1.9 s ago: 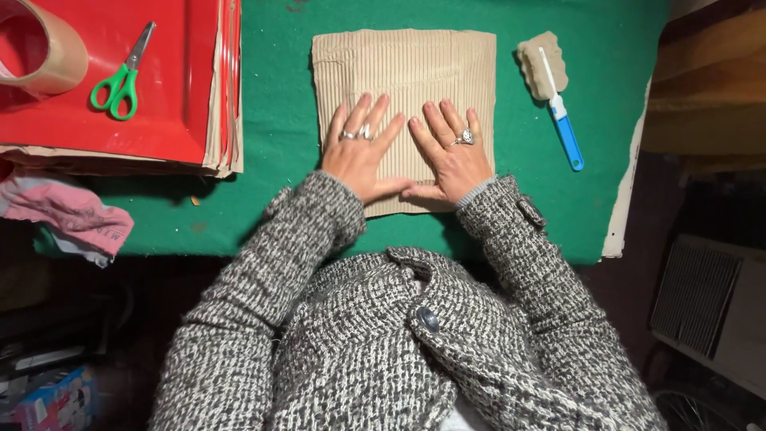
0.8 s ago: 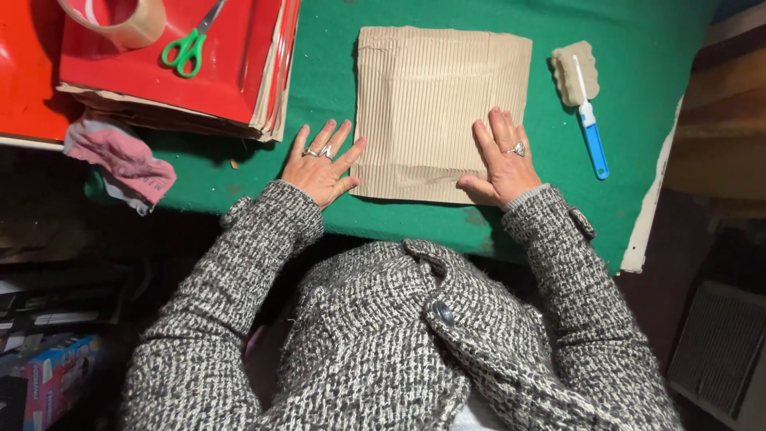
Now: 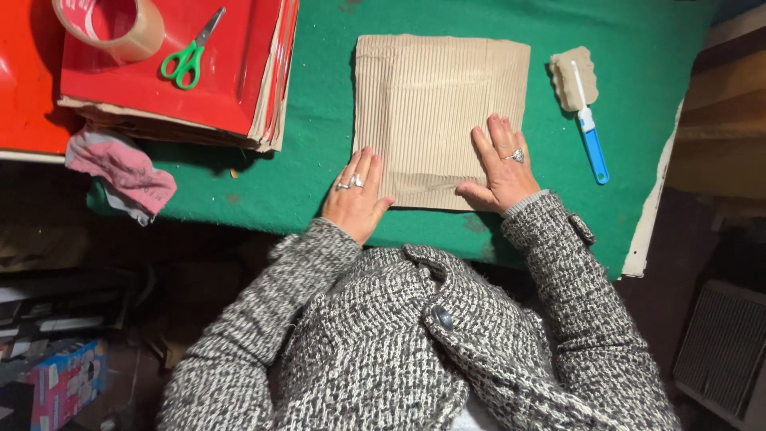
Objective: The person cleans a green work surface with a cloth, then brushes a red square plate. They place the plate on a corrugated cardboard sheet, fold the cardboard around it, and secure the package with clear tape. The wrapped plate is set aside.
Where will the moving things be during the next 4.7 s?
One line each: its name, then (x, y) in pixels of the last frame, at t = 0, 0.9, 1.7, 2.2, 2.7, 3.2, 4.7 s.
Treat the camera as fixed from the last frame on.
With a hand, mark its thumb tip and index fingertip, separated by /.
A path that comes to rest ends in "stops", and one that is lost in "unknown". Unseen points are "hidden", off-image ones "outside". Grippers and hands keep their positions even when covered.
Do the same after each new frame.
corrugated cardboard sheet: (439, 122) (439, 122) (447, 138) (440, 140) (441, 121) (444, 121) (441, 129)
left hand: (390, 196)/(373, 154) (398, 115)/(398, 50) (461, 84)/(446, 60) (457, 83)/(445, 61) (449, 81)/(441, 58) (449, 86)/(439, 57) (456, 105)/(434, 81)
right hand: (459, 190)/(479, 129) (459, 197)/(477, 135) (477, 166)/(481, 132) (475, 64)/(479, 46) (473, 64)/(477, 53) (464, 77)/(480, 62) (458, 83)/(467, 75)

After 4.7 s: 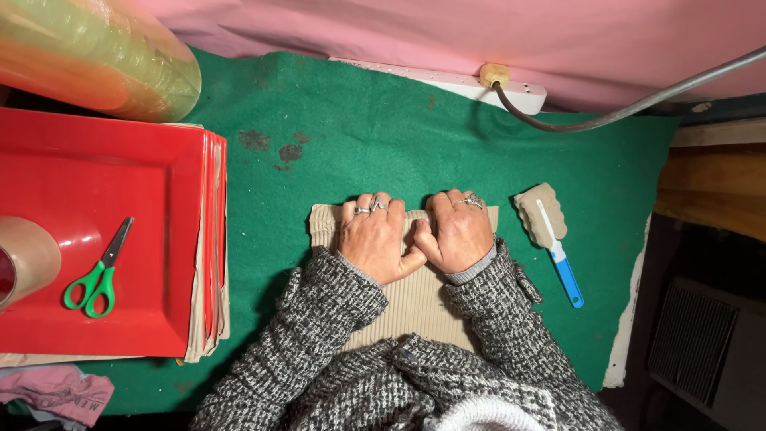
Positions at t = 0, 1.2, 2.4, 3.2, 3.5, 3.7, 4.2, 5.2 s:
corrugated cardboard sheet: (407, 287) (409, 337) (402, 293) (390, 255) (386, 250) (389, 236) (388, 237) (385, 253)
red square plate: hidden hidden (402, 270) (394, 238) (390, 243) (392, 236) (390, 241) (387, 246)
left hand: (422, 244)/(396, 215) (367, 291)/(357, 259) (333, 334)/(336, 334) (322, 323)/(316, 318) (300, 260)/(293, 246) (301, 236)/(298, 224) (301, 240)/(291, 239) (300, 261)/(295, 254)
right hand: (422, 221)/(431, 210) (465, 300)/(478, 282) (464, 333)/(450, 321) (433, 330)/(432, 318) (398, 317)/(380, 301) (393, 309)/(375, 296) (391, 317)/(376, 309) (452, 294)/(448, 285)

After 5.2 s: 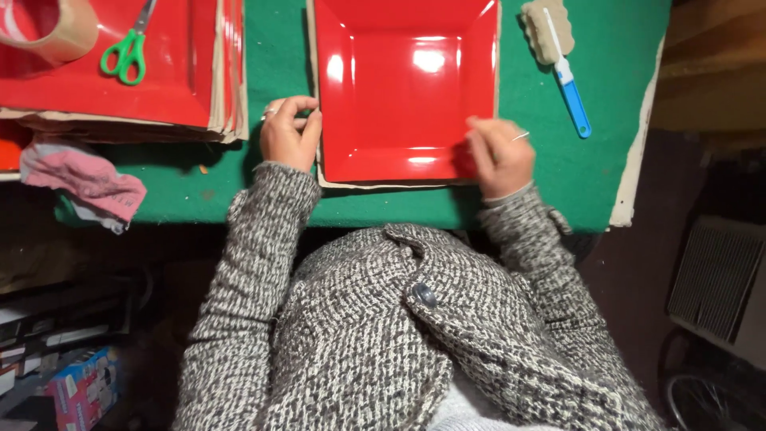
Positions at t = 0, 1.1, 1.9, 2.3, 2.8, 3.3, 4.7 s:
corrugated cardboard sheet: (405, 91) (407, 101) (405, 103) (408, 105) (407, 111) (408, 112) (402, 113)
red square plate: (407, 87) (408, 99) (406, 99) (408, 103) (408, 107) (407, 106) (401, 113)
left hand: (318, 114)/(313, 107) (343, 145)/(322, 153) (347, 155)/(320, 161) (315, 40)/(305, 38) (307, 26)/(311, 21) (304, 18)/(305, 20) (297, 17)/(300, 24)
right hand: (471, 139)/(468, 127) (500, 117)/(492, 124) (501, 110)/(497, 116) (413, 188)/(410, 156) (420, 188)/(398, 167) (416, 189)/(400, 171) (412, 196)/(398, 187)

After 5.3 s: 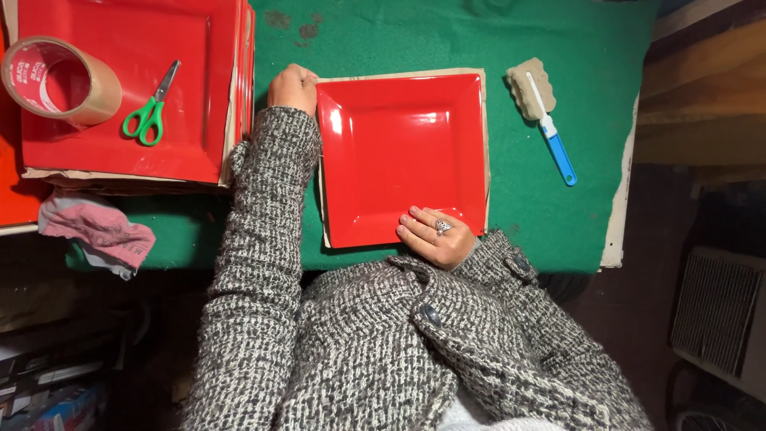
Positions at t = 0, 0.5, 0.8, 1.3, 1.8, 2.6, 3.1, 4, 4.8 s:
corrugated cardboard sheet: (402, 158) (404, 148) (405, 146) (408, 148) (408, 142) (407, 133) (389, 141) stops
red square plate: (402, 159) (406, 151) (408, 148) (411, 151) (410, 145) (407, 135) (391, 142) stops
roll of clear packing tape: (62, 81) (62, 81) (62, 81) (62, 81) (62, 81) (62, 81) (78, 45) (382, 200) (392, 200)
left hand: (309, 76)/(310, 81) (329, 155)/(320, 150) (335, 179)/(337, 179) (336, 171)/(327, 180) (338, 155)/(331, 162) (343, 193)/(335, 195) (156, 78)/(126, 57) (380, 214)/(378, 178) (374, 194)/(367, 189)
right hand: (414, 238)/(402, 227) (479, 186)/(501, 163) (488, 169)/(485, 168) (479, 169)/(483, 175) (477, 168)/(483, 175) (484, 193)/(487, 192) (488, 186)/(499, 175) (401, 229)/(403, 221) (403, 233)/(409, 224)

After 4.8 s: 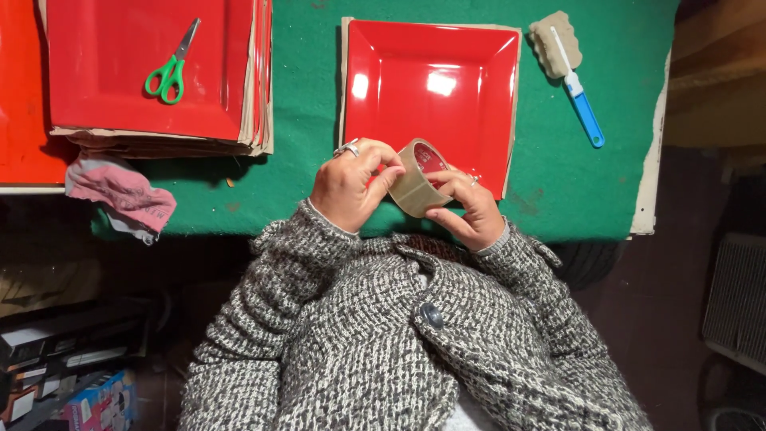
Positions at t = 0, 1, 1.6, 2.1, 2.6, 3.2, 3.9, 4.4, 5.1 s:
roll of clear packing tape: (420, 178) (432, 203) (433, 201) (400, 153) (384, 142) (383, 150) (384, 136) (390, 145) (399, 140)
green-handled scissors: (172, 65) (172, 65) (172, 65) (172, 65) (172, 65) (172, 65) (220, 91) (389, 125) (414, 117)
left hand: (402, 172)/(393, 166) (365, 116)/(355, 111) (376, 114)/(361, 103) (412, 114)/(388, 105) (401, 109)/(389, 108) (251, 52)/(219, 21) (236, 83)/(240, 81) (412, 125)/(409, 108) (418, 112)/(414, 73)
right hand: (430, 214)/(436, 205) (439, 251)/(441, 219) (438, 243)/(438, 227) (420, 187)/(414, 165) (421, 133)/(426, 95) (415, 126)/(421, 117) (417, 124)/(421, 109) (423, 130)/(424, 114) (416, 152)/(425, 115)

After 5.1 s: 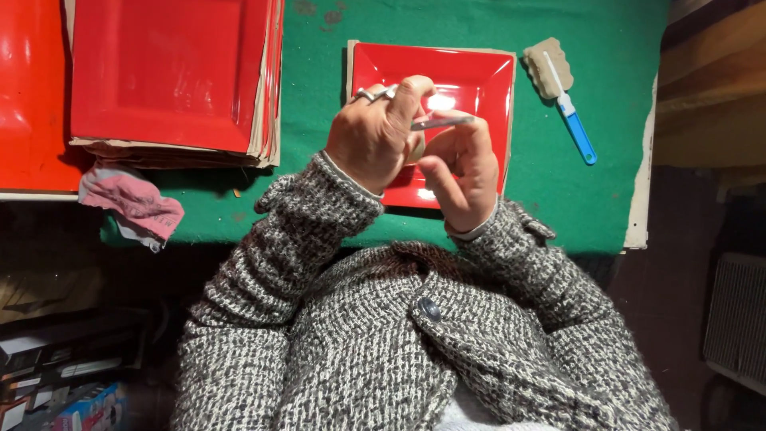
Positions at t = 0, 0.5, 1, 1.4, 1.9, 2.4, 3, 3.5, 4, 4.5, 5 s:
green-handled scissors: (425, 123) (549, 144) (418, 305) (446, 221) (443, 129) (448, 135) (454, 135) (453, 140) (481, 52) (453, 18) (446, 4)
cut strip of clear tape: hidden hidden hidden hidden hidden (400, 103) (334, 89) (392, 153) (400, 143) (403, 149) (396, 141)
left hand: (426, 123)/(424, 86) (420, 120)/(425, 85) (407, 108)/(410, 77) (400, 119)/(408, 102) (408, 124)/(421, 96) (398, 113)/(404, 83) (333, 96)/(343, 86) (387, 167)/(408, 145) (388, 164)/(409, 152) (388, 165)/(411, 158) (380, 159)/(411, 150)
right hand: (425, 157)/(433, 124) (573, 148)/(552, 138) (446, 294)/(419, 296) (461, 237)/(441, 218) (467, 159)/(460, 112) (468, 150)/(466, 125) (466, 153)/(464, 130) (466, 164)/(464, 138) (483, 91)/(501, 59) (462, 45)/(463, 34) (440, 143)/(446, 125)

